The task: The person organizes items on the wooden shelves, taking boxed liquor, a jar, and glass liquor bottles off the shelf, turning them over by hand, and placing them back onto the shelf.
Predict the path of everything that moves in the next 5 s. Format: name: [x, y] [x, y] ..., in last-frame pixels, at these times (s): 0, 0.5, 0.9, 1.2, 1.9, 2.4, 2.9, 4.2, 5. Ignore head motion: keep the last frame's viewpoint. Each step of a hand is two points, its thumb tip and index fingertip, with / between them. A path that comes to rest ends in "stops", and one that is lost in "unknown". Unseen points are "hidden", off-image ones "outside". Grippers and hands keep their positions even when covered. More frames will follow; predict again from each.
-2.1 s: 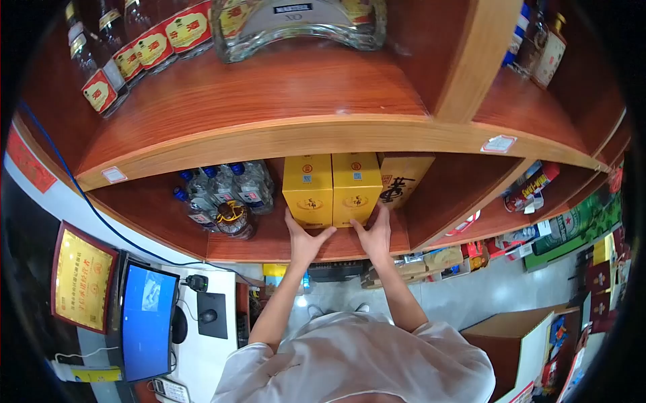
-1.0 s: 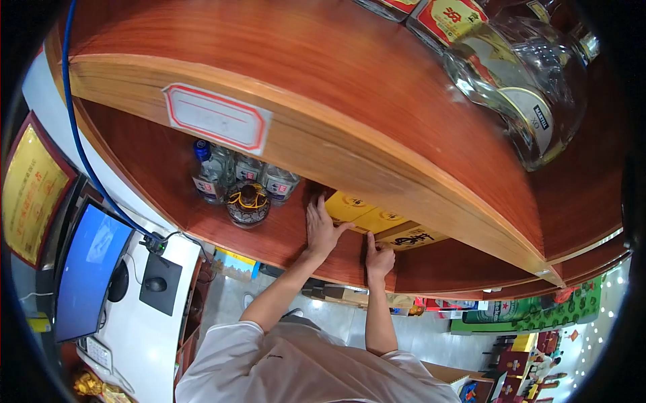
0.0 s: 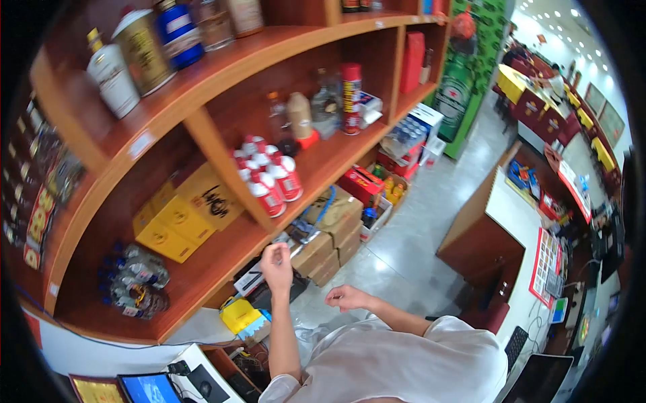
yellow liquor box: hidden [384, 95] [384, 95] [384, 95] [372, 86] [377, 93] [381, 98] [373, 91] [414, 121]
yellow liquor box: hidden [387, 68] [387, 68] [387, 68] [385, 66] [389, 71] [401, 89] [395, 87] [439, 96]
left hand: [285, 247]/[285, 246] [332, 316]/[329, 321] [369, 257]/[366, 262] [408, 168]/[408, 172] [411, 70]/[403, 59] [417, 84]/[410, 70] [416, 80]/[414, 76] [410, 78]/[404, 65] [433, 97]/[422, 89]
right hand: [328, 303]/[326, 304] [423, 272]/[419, 271] [433, 221]/[431, 224] [435, 169]/[436, 171] [413, 67]/[408, 58] [414, 72]/[410, 58] [421, 90]/[426, 75] [416, 88]/[424, 70] [455, 75]/[443, 76]

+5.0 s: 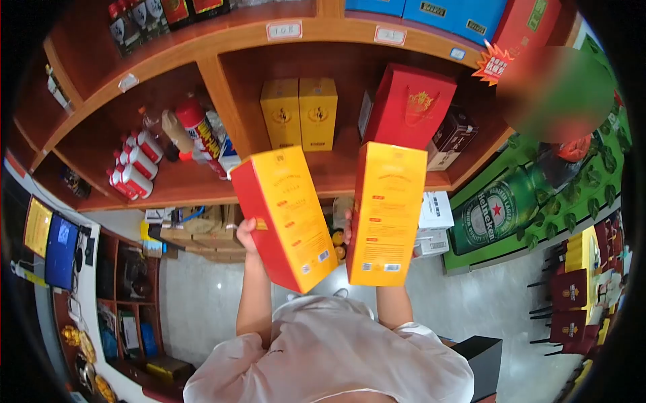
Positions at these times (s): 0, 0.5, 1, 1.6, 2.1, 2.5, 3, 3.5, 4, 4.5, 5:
yellow liquor box: [286, 219] [290, 244] [273, 279] [153, 371] [134, 336] [82, 255] [71, 190] [85, 179] [95, 180] [93, 176] [92, 174]
yellow liquor box: [386, 214] [361, 223] [342, 267] [180, 328] [131, 289] [104, 227] [83, 187] [96, 179] [93, 180] [93, 172] [96, 171]
left hand: [250, 221]/[273, 191] [261, 226]/[319, 215] [240, 266]/[284, 253] [140, 375]/[141, 353] [127, 348]/[127, 331] [76, 260]/[81, 254] [67, 193]/[62, 184] [85, 195]/[77, 185] [95, 200]/[94, 191] [94, 195]/[93, 187] [96, 193]/[97, 185]
right hand: [403, 212]/[368, 196] [367, 220]/[329, 223] [341, 266]/[309, 269] [173, 324]/[169, 339] [130, 276]/[125, 292] [105, 216]/[104, 224] [77, 192]/[89, 172] [92, 198]/[99, 187] [89, 199]/[99, 184] [92, 191]/[99, 177] [97, 192]/[105, 179]

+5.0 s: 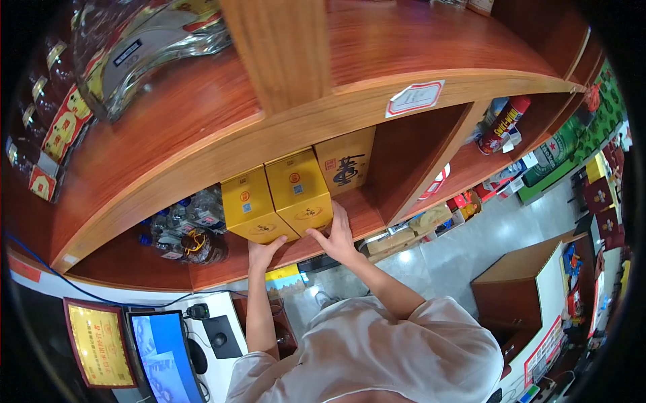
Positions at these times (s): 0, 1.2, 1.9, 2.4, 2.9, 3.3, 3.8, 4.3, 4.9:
yellow liquor box: [253, 207] [258, 208] [252, 208] [249, 214] [260, 219] stops
yellow liquor box: [300, 191] [304, 194] [303, 195] [309, 201] stops
left hand: [285, 236]/[271, 223] [286, 236]/[276, 224] [272, 233]/[252, 223] [270, 233]/[252, 221] [297, 278]/[297, 274] [325, 293]/[322, 291] [376, 328]/[376, 307] [465, 317]/[468, 306] [404, 318]/[395, 320]
right hand: [309, 231]/[330, 198] [319, 227]/[330, 201] [330, 228]/[336, 204] [347, 246]/[355, 222] [419, 282]/[416, 281] [367, 272]/[362, 278] [358, 305]/[331, 316] [465, 293]/[444, 293] [516, 290]/[511, 287]

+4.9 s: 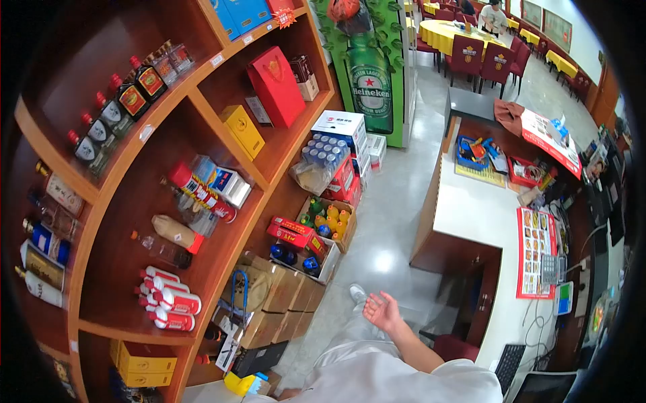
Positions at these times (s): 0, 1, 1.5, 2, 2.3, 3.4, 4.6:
yellow liquor box: [245, 139] [245, 139] [245, 139] [245, 139] [245, 139] hidden [225, 150]
left hand: [308, 377]/[302, 383] [322, 225]/[320, 230] [338, 173]/[335, 176] [343, 177]/[339, 182] [339, 170]/[334, 176] [321, 285]/[316, 287] [326, 244]/[322, 248]
right hand: [381, 292]/[372, 295] [353, 179]/[350, 184] [309, 64]/[308, 56] [303, 67]/[299, 52] [289, 91]/[280, 85] [238, 173]/[238, 144] [223, 137]/[208, 123]

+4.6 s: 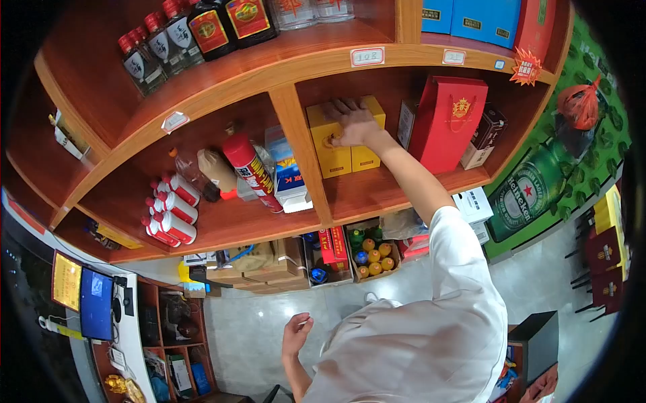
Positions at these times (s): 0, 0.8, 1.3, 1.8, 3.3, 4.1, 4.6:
yellow liquor box: [329, 141] [334, 157] [349, 204] [249, 330] [138, 265] [136, 269] [145, 274]
yellow liquor box: [365, 136] [381, 146] [394, 205] [260, 346] [116, 249] [132, 231] [130, 223]
left hand: [311, 321]/[308, 316] [371, 279]/[366, 270] [360, 297]/[358, 285] [235, 330]/[261, 318] [124, 261]/[127, 254] [120, 267]/[128, 260] [132, 268]/[144, 268]
right hand: [330, 136]/[328, 103] [353, 176]/[337, 135] [372, 216]/[345, 167] [227, 368]/[187, 332] [101, 256]/[96, 242] [121, 242]/[109, 229] [121, 236]/[110, 223]

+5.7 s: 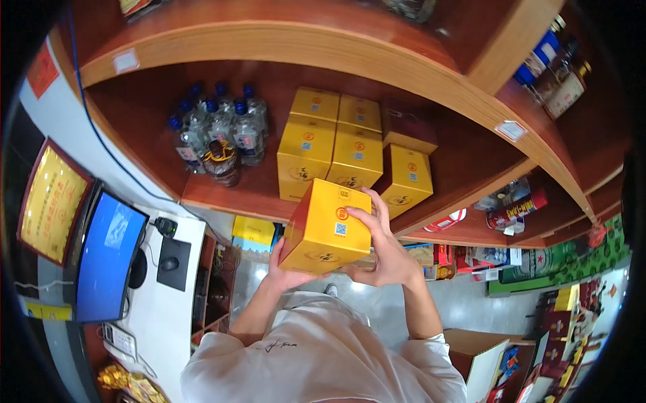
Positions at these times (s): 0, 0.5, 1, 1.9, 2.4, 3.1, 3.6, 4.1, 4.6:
yellow liquor box: [325, 228] [272, 229] [274, 228] hidden [583, 85] [553, 125] [552, 68] [573, 75] [573, 75]
brown jar with yellow cord: [221, 163] [221, 163] [221, 163] [221, 163] [221, 163] [221, 163] [221, 163] [222, 164] [219, 199]
left hand: [280, 236]/[318, 231] [238, 242]/[271, 231] [248, 238]/[267, 230] unknown
right hand: [350, 267]/[347, 209] [280, 265]/[269, 204] [279, 278]/[276, 208] unknown

